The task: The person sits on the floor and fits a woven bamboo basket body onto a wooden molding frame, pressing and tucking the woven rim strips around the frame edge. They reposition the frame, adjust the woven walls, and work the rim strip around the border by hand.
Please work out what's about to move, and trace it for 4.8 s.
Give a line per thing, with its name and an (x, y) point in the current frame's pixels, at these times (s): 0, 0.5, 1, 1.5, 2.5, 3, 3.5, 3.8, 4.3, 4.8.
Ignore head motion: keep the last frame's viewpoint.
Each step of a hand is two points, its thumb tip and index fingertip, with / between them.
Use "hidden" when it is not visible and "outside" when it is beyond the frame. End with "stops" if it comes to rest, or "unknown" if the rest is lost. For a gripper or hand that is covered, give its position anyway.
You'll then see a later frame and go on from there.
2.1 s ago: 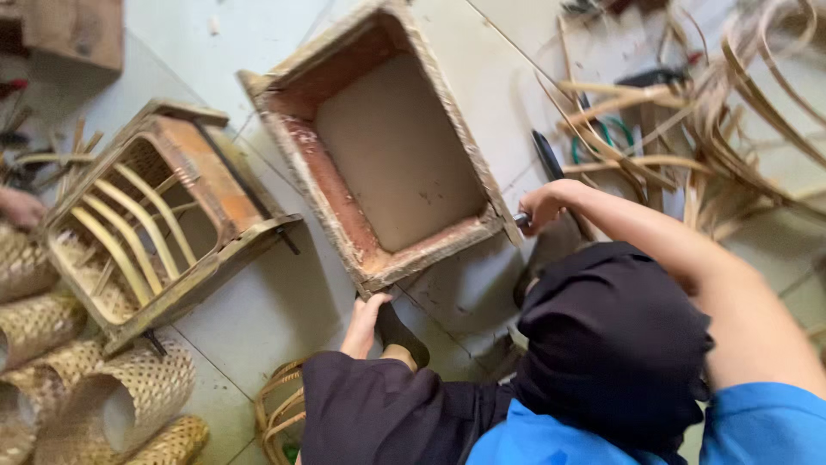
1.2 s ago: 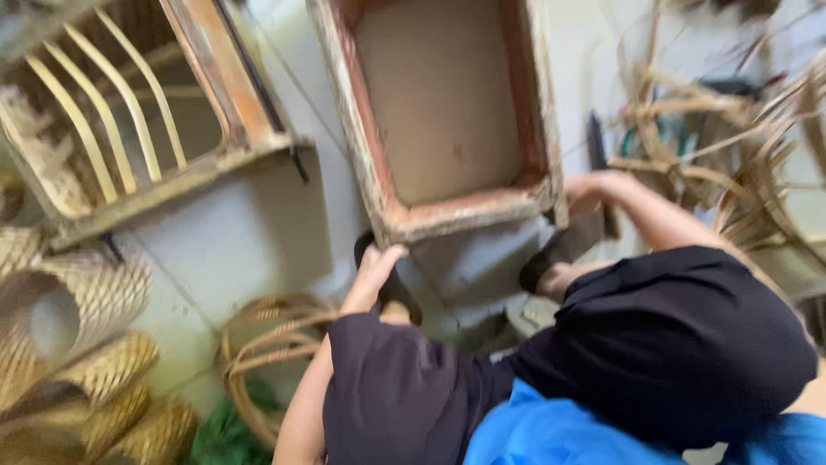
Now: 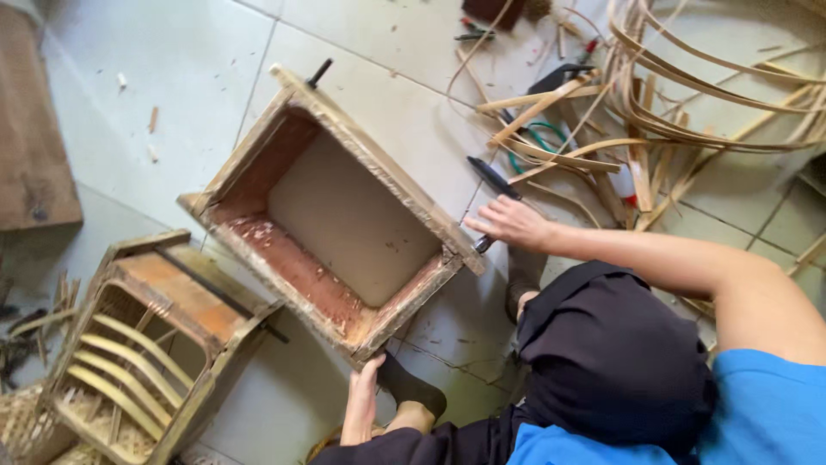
empty wooden mold frame: (333, 217) (333, 222) (333, 222) (329, 225) (367, 251) (376, 252) (377, 251) (381, 246) (390, 230) (388, 226)
metal socket wrench: (485, 242) (481, 249) (482, 251) (458, 208) (408, 115) (350, 87) (352, 82) (347, 99) hidden hidden
left hand: (378, 359)/(377, 348) (377, 363)/(368, 346) (379, 364)/(373, 348) (374, 354)/(369, 339) (252, 275)/(241, 270) (230, 215)/(244, 218) (235, 212)/(250, 211) (239, 210)/(254, 208) (238, 191)/(256, 192) (235, 187)/(250, 189)
right hand: (493, 227)/(475, 221) (484, 234)/(468, 227) (481, 238)/(468, 232) (464, 237)/(468, 234) (411, 112)/(405, 110) (329, 99)/(311, 94) (325, 88)/(307, 80) (346, 101)/(346, 95) (348, 110)/(349, 113) (337, 106)/(336, 110)

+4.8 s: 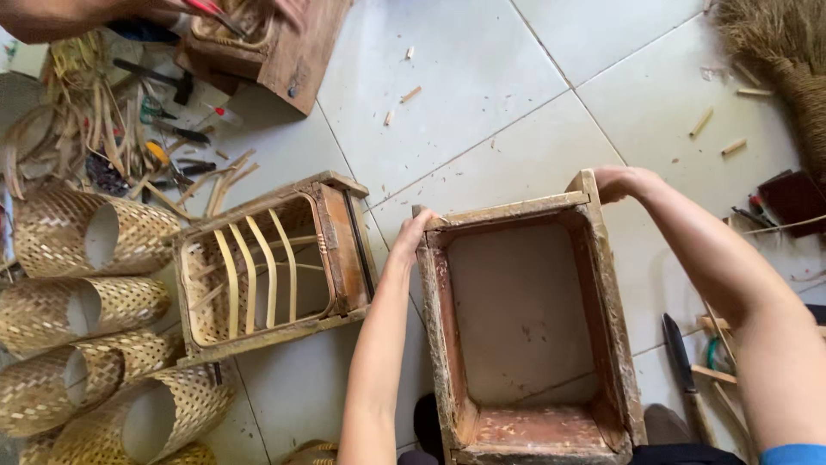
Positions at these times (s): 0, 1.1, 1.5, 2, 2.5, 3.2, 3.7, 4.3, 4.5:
empty wooden mold frame: (527, 329) (492, 338) (491, 345) (488, 345) (490, 345) (518, 329) (535, 318) (544, 302) (535, 314)
metal socket wrench: hidden (612, 206) (592, 212) (590, 214) (586, 214) (647, 190) (640, 178) hidden hidden
left hand: (437, 207)/(443, 215) (417, 223)/(426, 229) (413, 227)/(417, 232) (411, 230)/(412, 234) (407, 230)/(414, 234) (436, 215)/(442, 223) (440, 195)/(445, 206) (439, 188)/(429, 195) (408, 258)/(368, 227)
right hand: (568, 204)/(561, 203) (581, 210)/(575, 186) (590, 219)/(593, 212) (577, 216)/(574, 200) (578, 227)/(579, 215) (581, 185)/(568, 171) (567, 191)/(564, 176) (561, 175)/(566, 160) (615, 222)/(621, 208)

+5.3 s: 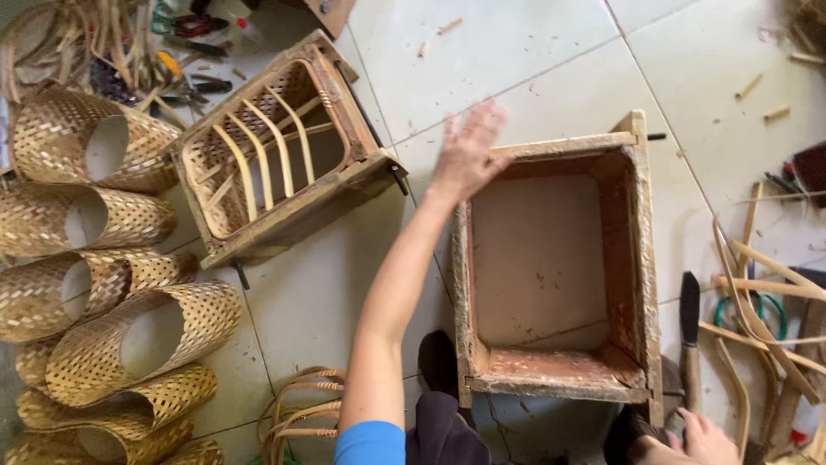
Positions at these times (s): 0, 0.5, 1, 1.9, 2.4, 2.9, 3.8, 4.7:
empty wooden mold frame: (555, 269) (557, 259) (588, 242) (577, 304) stops
bamboo rim hoop: hidden hidden hidden hidden hidden (303, 402) (596, 235) (575, 249)
left hand: (507, 156)/(499, 114) (476, 168)/(456, 168) (446, 227)/(429, 230) outside/(406, 457) outside (394, 440)/(388, 429) (505, 316)/(496, 305) (493, 347)/(481, 326)
right hand: (660, 423)/(675, 394) (681, 352)/(664, 345) (723, 182)/(757, 159) (582, 304)/(557, 278) (676, 226)/(676, 202) (553, 298)/(552, 283) (723, 287)/(758, 255) (699, 314)/(728, 273)

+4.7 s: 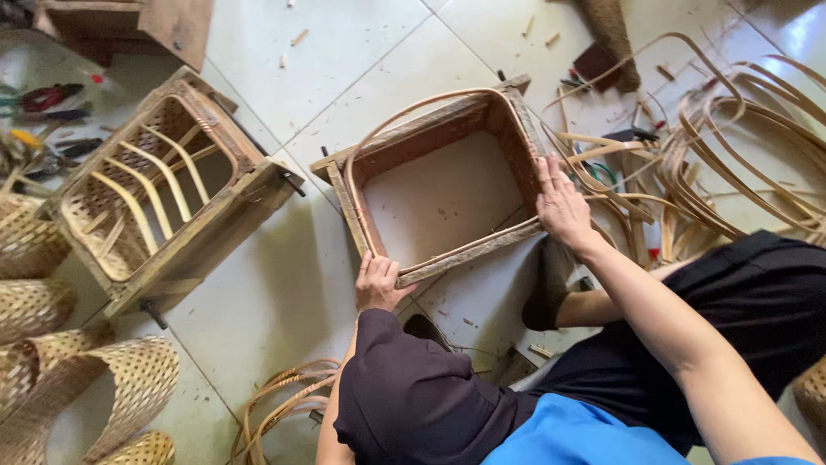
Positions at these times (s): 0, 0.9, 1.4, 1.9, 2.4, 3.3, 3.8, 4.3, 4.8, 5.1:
bamboo rim hoop: (443, 181) (444, 198) (445, 197) (441, 196) (441, 202) (436, 205) (442, 207) (444, 209) (448, 205) (455, 203)
left hand: (413, 284)/(396, 268) (419, 300)/(400, 288) (424, 305)/(404, 297) (424, 299)/(402, 288) (344, 195)/(335, 200) (421, 160)/(417, 161) (424, 182)/(411, 179) (432, 171)/(423, 167) (430, 169)/(426, 153) (462, 161)/(425, 134)
right hand: (541, 197)/(544, 160) (548, 234)/(546, 228) (543, 224)/(553, 224) (442, 137)/(413, 138) (429, 156)/(408, 146) (442, 151)/(427, 137) (498, 134)/(476, 104) (561, 160)/(539, 137) (566, 244)/(542, 231) (470, 284)/(468, 275)

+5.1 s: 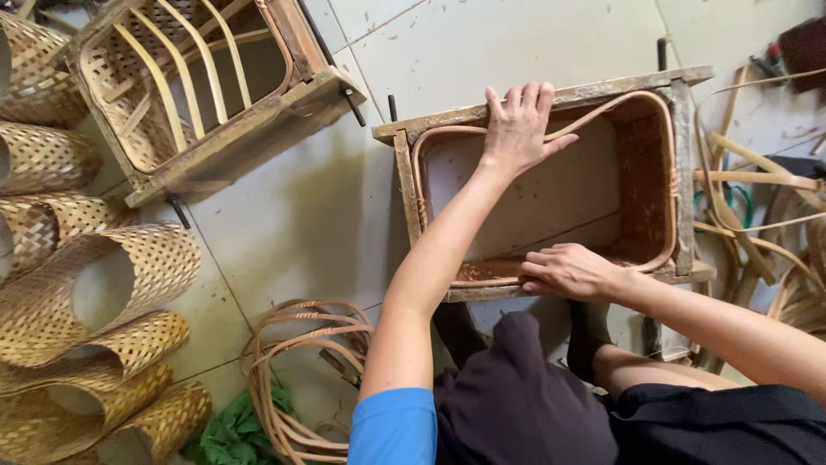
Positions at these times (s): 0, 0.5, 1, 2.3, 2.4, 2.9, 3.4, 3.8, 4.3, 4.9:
bamboo rim hoop: (545, 190) (539, 196) (534, 197) (538, 195) (540, 195) (539, 195) (535, 196) (526, 205) (520, 206) (533, 203)
left hand: (574, 136)/(541, 85) (565, 140)/(533, 102) (555, 122)/(532, 93) (412, 162)/(418, 136) (409, 163)/(419, 135) (412, 164)/(416, 140) (423, 302)/(424, 284) (418, 306)/(426, 290) (417, 306)/(420, 290) (513, 237)/(514, 229)
right hand: (529, 290)/(529, 276) (518, 286)/(533, 273) (512, 284)/(527, 272) (522, 137)/(516, 128) (522, 138)/(518, 132) (528, 119)/(515, 98) (533, 115)/(522, 88) (510, 300)/(508, 288) (508, 296)/(506, 289) (536, 236)/(532, 207)

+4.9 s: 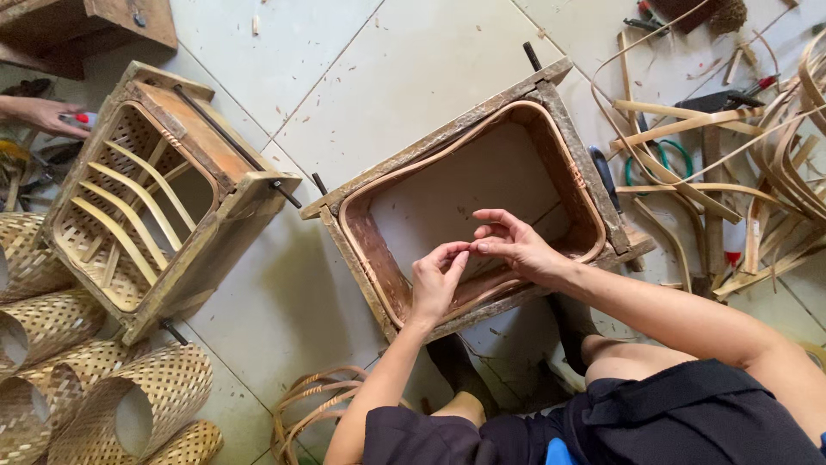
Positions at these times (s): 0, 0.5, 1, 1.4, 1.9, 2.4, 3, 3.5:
left hand: (465, 253)/(465, 245) (464, 249)/(464, 243) (462, 244)/(460, 241) (451, 239)/(458, 236) (460, 240)/(462, 236) (502, 319)/(501, 288) (447, 151)/(436, 128) (346, 264)/(339, 249)
right hand: (485, 245)/(476, 217) (484, 245)/(476, 222) (483, 246)/(475, 224) (485, 243)/(477, 221) (494, 232)/(480, 209) (593, 279)/(567, 258) (587, 279)/(568, 255) (577, 154)/(575, 130)

